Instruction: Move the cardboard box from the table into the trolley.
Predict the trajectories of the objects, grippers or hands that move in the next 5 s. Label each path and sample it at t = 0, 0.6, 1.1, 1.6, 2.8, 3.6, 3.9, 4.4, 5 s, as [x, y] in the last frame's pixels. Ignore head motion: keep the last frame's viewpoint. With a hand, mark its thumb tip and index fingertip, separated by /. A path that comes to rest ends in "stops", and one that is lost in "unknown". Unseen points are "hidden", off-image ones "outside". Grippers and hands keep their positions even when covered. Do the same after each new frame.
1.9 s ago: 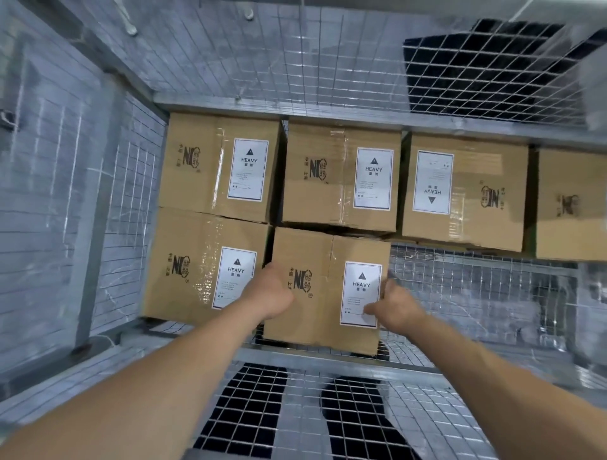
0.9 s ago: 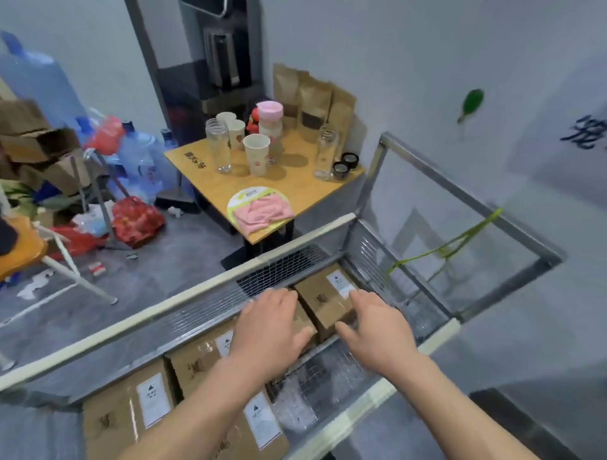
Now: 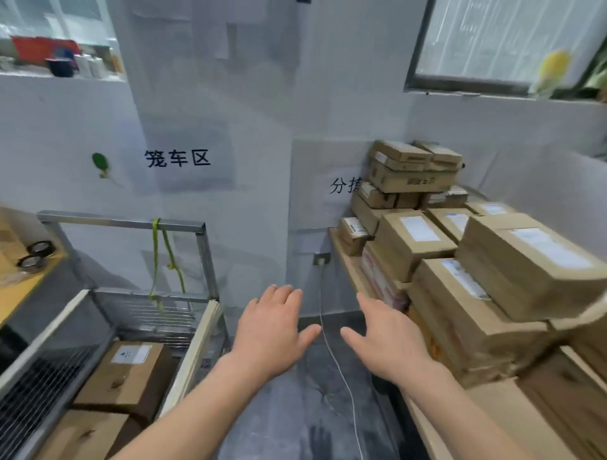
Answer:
cardboard box with HEAVY label: [593, 343] [593, 343] [593, 343] outside outside outside outside outside outside
left hand: [322, 323]/[299, 295] [539, 363]/[510, 313] outside outside outside outside outside [518, 459]/[494, 403] outside/[438, 458]
right hand: [344, 320]/[358, 287] [567, 369]/[578, 342] outside outside outside outside outside outside outside

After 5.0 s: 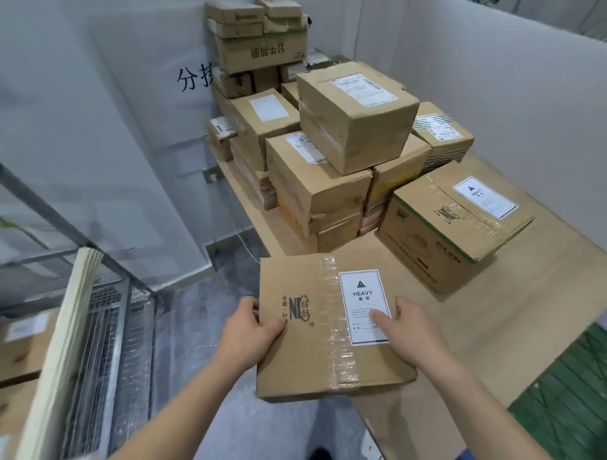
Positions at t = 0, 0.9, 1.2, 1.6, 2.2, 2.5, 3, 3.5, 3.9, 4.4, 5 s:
cardboard box with HEAVY label: [332, 322] [99, 326] outside outside outside outside outside [5, 394] [47, 391] [58, 402] [88, 406]
left hand: [280, 317]/[266, 308] [4, 347]/outside outside outside outside outside outside outside [14, 446]/[8, 445] [22, 453]/[15, 455] [61, 439]/[58, 447]
right hand: [375, 309]/[387, 318] [138, 298]/[158, 294] [32, 305]/[53, 297] outside outside outside outside outside [37, 364]/[28, 358] [49, 374]/[41, 369] [80, 381]/[75, 380]

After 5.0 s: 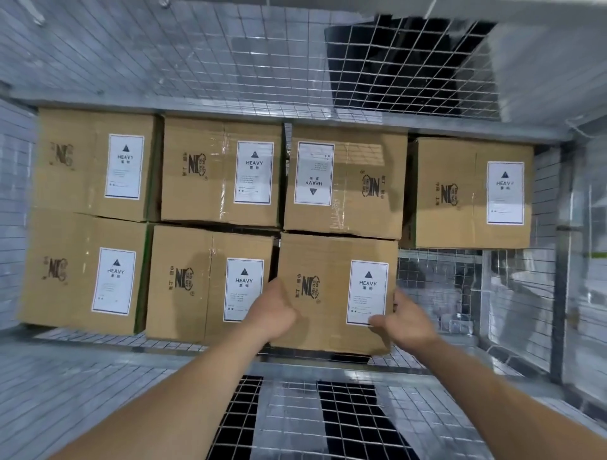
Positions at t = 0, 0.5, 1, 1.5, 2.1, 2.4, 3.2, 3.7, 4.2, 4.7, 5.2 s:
cardboard box with HEAVY label: [335, 293] [337, 314] stops
left hand: [291, 313]/[288, 289] [313, 302]/[289, 270] unknown
right hand: [373, 322]/[380, 299] [400, 315]/[415, 287] unknown

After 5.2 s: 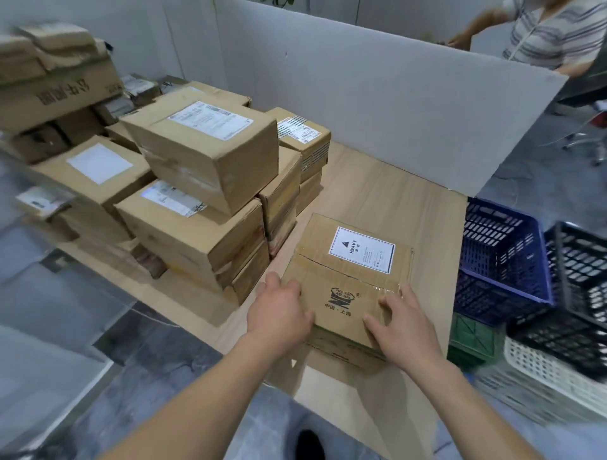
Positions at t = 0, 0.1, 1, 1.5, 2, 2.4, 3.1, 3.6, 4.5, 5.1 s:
cardboard box with HEAVY label: [349, 286] [340, 301] [310, 334] [294, 352] [196, 435] outside outside outside outside outside
left hand: [311, 305]/[295, 289] [299, 324]/[285, 306] [269, 350]/[257, 313] [245, 361]/[216, 362] outside outside unknown
right hand: [366, 314]/[377, 310] [356, 342]/[367, 335] [351, 334]/[359, 306] [339, 325]/[354, 337] [241, 401]/[265, 407] outside outside outside outside outside

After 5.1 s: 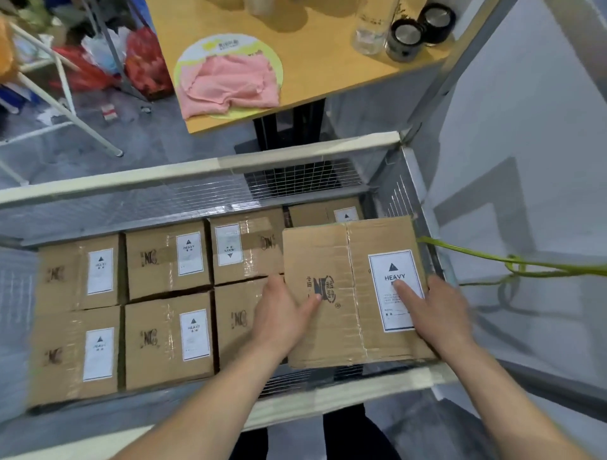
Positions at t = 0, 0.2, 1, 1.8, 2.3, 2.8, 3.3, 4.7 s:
cardboard box with HEAVY label: [357, 291] [360, 296] [351, 294] [342, 302] [338, 301] [337, 316] stops
left hand: [320, 291]/[289, 280] [324, 305]/[301, 295] [318, 303]/[305, 299] [319, 318]/[318, 312] [321, 305]/[305, 292] [302, 283]/[289, 260] [293, 311]/[289, 237] unknown
right hand: [399, 280]/[408, 285] [399, 285]/[410, 292] [380, 284]/[390, 285] [359, 302]/[371, 299] [354, 294]/[367, 286] [337, 280]/[351, 262] [342, 301]/[388, 247] unknown

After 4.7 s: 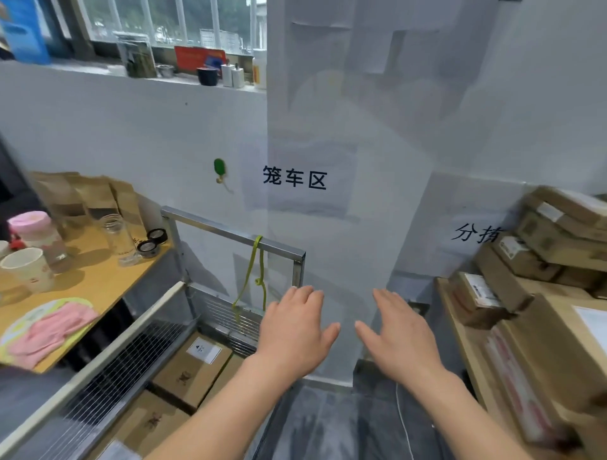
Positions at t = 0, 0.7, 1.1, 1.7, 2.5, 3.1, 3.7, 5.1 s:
cardboard box with shipping label: hidden outside outside outside outside outside outside [296, 363]
left hand: [338, 316]/[321, 284] [404, 373]/[389, 328] [513, 438]/[489, 375] outside outside outside outside [188, 452]/[172, 390]
right hand: [357, 317]/[374, 284] [441, 392]/[473, 353] outside/[601, 430] outside outside outside outside [320, 408]/[323, 369]

